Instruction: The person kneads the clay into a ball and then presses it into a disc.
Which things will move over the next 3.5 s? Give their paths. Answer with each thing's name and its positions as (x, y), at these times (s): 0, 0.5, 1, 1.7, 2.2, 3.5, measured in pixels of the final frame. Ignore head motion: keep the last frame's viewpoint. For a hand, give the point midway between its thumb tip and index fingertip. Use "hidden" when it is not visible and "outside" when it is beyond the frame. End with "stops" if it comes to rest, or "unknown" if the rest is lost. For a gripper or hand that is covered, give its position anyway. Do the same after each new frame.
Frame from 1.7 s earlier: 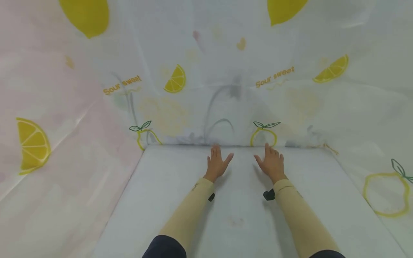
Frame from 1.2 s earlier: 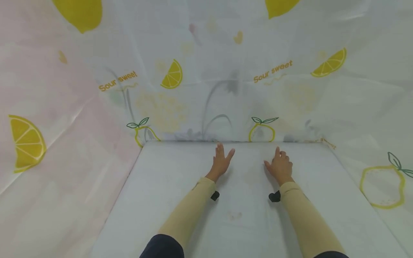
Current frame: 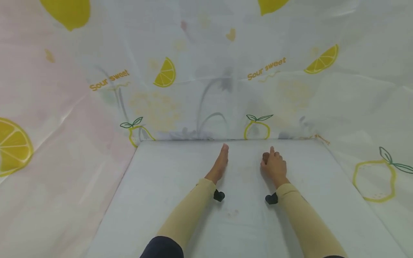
brown clay lump: (266, 158) (255, 156) (244, 159) (232, 166) (230, 163) (227, 158)
right hand: (266, 154) (253, 152) (241, 154) (230, 159) (229, 157) (229, 148)

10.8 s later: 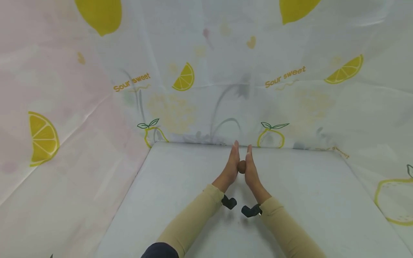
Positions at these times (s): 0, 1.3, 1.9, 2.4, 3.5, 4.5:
right hand: (246, 150) (244, 150) (250, 142) (246, 150) (242, 147) (237, 151)

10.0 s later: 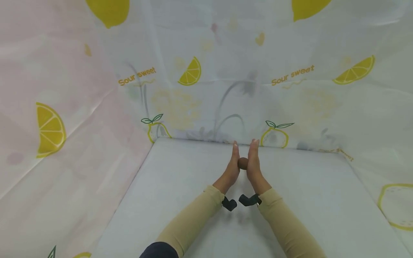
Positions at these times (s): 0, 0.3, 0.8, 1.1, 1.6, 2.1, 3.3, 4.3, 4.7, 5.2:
right hand: (252, 141) (250, 145) (244, 150) (248, 143) (253, 141) (246, 150) (253, 139) (243, 148) (250, 141) (253, 144)

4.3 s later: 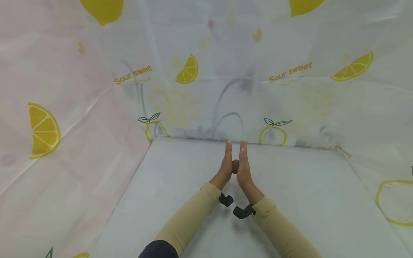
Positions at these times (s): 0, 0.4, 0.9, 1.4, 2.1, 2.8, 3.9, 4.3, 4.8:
right hand: (241, 146) (248, 139) (251, 142) (239, 147) (249, 137) (243, 148) (252, 138) (245, 146) (239, 147)

